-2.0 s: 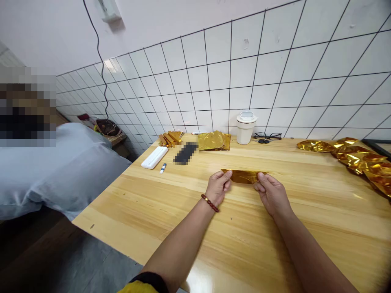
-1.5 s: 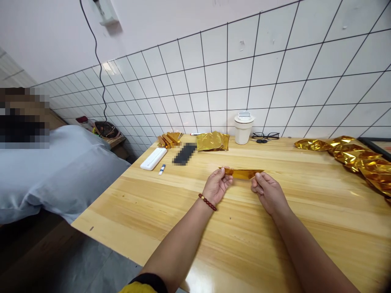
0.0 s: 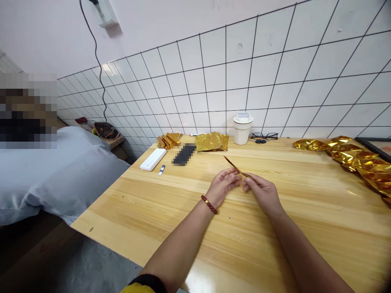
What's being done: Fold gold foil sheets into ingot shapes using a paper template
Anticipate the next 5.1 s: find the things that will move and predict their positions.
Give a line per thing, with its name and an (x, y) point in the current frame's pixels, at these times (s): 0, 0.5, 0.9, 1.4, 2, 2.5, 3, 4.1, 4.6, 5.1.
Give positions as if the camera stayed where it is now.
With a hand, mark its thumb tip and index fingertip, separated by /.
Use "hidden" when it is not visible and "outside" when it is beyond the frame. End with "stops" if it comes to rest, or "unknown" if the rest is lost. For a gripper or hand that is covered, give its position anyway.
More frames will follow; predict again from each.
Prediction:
folded gold foil sheet: (238, 170) (246, 176) (245, 178) (236, 181) (247, 168) (240, 172) (246, 178) (241, 181) (241, 183) (241, 180)
left hand: (235, 175)/(235, 171) (242, 182)/(240, 177) (238, 178)/(234, 178) (235, 178)/(234, 175) (239, 178)/(234, 171) (235, 174)/(233, 174) (238, 177)/(234, 172) (240, 179)/(239, 183) (239, 177)/(239, 183) (234, 173)/(234, 177)
right hand: (245, 179)/(242, 175) (246, 179)/(249, 170) (251, 176)/(250, 176) (241, 184)/(241, 187) (255, 174)/(254, 173) (247, 177)/(255, 164) (254, 174)/(253, 173) (246, 181)/(247, 178) (243, 182)/(243, 181) (250, 175)/(248, 176)

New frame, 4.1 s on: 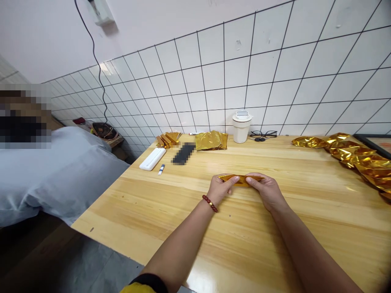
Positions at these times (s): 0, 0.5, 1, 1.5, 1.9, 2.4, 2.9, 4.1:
left hand: (240, 177)/(239, 181) (239, 175)/(239, 181) (234, 171)/(234, 175) (229, 170)/(229, 169) (231, 171)/(232, 171) (234, 175)/(233, 173) (236, 177)/(231, 169) (219, 164)/(226, 167)
right hand: (246, 179)/(247, 176) (243, 180)/(243, 179) (250, 173)/(248, 174) (248, 175)/(245, 172) (244, 177)/(246, 171) (245, 178)/(244, 175) (246, 177)/(245, 174) (255, 171)/(255, 168)

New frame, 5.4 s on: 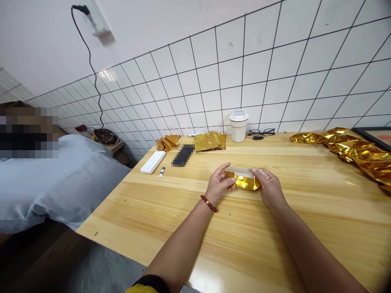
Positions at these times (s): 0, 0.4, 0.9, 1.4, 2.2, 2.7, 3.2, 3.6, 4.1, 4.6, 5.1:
folded gold foil sheet: (243, 179) (241, 179) (238, 177) (240, 179) (240, 178) (238, 176) (237, 174) (237, 174) (239, 178) stops
left hand: (238, 179)/(230, 163) (229, 172)/(229, 168) (226, 170)/(221, 161) (228, 173)/(228, 171) (233, 173)/(225, 161) (231, 172)/(226, 171) (231, 171)/(228, 175) (232, 172)/(227, 175) (238, 177)/(237, 181) (238, 176)/(236, 182) (234, 172)/(233, 179)
right hand: (253, 169)/(253, 173) (252, 171)/(251, 169) (249, 175)/(249, 169) (252, 174)/(251, 171) (248, 170)/(250, 167) (248, 173)/(250, 167) (249, 172)/(250, 170) (247, 172)/(245, 171) (243, 178)/(243, 176) (241, 181)/(240, 179) (242, 178)/(241, 178)

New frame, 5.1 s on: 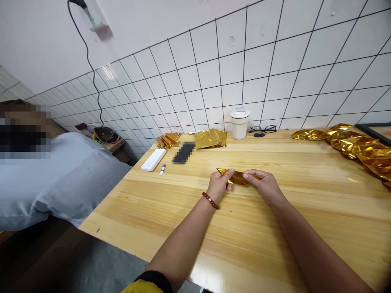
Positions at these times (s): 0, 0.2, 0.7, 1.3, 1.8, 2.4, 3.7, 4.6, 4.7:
folded gold foil sheet: (238, 177) (238, 176) (239, 178) (238, 170) (235, 170) (238, 169) (243, 169) (240, 168) (238, 170)
left hand: (235, 169)/(234, 176) (234, 169)/(235, 173) (239, 174)/(237, 172) (233, 169)/(231, 172) (225, 165)/(222, 161) (230, 171)/(224, 160) (240, 164)/(233, 160) (245, 168)/(219, 158) (245, 169)/(215, 159)
right hand: (243, 175)/(242, 175) (242, 177)/(240, 175) (243, 176)/(243, 175) (248, 168)/(246, 168) (245, 171)/(244, 169) (242, 173)/(247, 161) (254, 166)/(250, 161) (250, 168)/(249, 163) (248, 169)/(247, 164)

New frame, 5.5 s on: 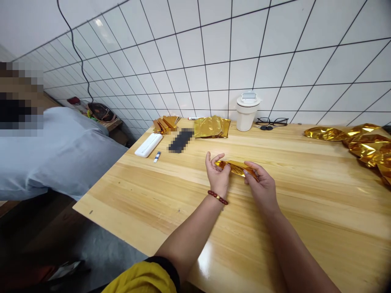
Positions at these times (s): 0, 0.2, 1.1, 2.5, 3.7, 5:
folded gold foil sheet: (236, 168) (237, 167) (246, 165) (244, 171) (245, 169) (247, 171)
left hand: (230, 163)/(209, 151) (226, 160)/(213, 151) (234, 161)/(232, 158) (237, 161)/(238, 158) (236, 160)/(234, 157) (244, 166)/(241, 158)
right hand: (244, 171)/(245, 163) (245, 170)/(246, 162) (260, 164)/(261, 162) (254, 165)/(249, 163) (259, 164)/(254, 165) (260, 165)/(256, 159)

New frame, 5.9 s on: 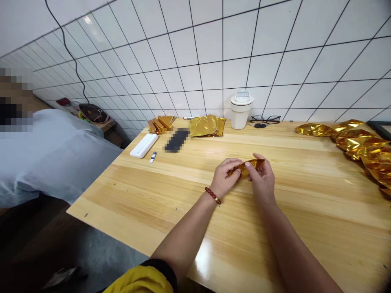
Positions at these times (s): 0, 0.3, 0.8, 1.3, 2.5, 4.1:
folded gold foil sheet: (245, 168) (242, 164) (239, 165) (239, 164) (236, 163) (235, 163)
left hand: (245, 169)/(247, 165) (235, 161)/(226, 153) (231, 162)/(231, 155) (228, 158)/(232, 154) (224, 155)/(228, 155) (224, 155)/(224, 149)
right hand: (246, 163)/(252, 156) (250, 163)/(253, 162) (250, 164)/(246, 162) (251, 162)/(244, 162) (251, 162)/(242, 159) unknown

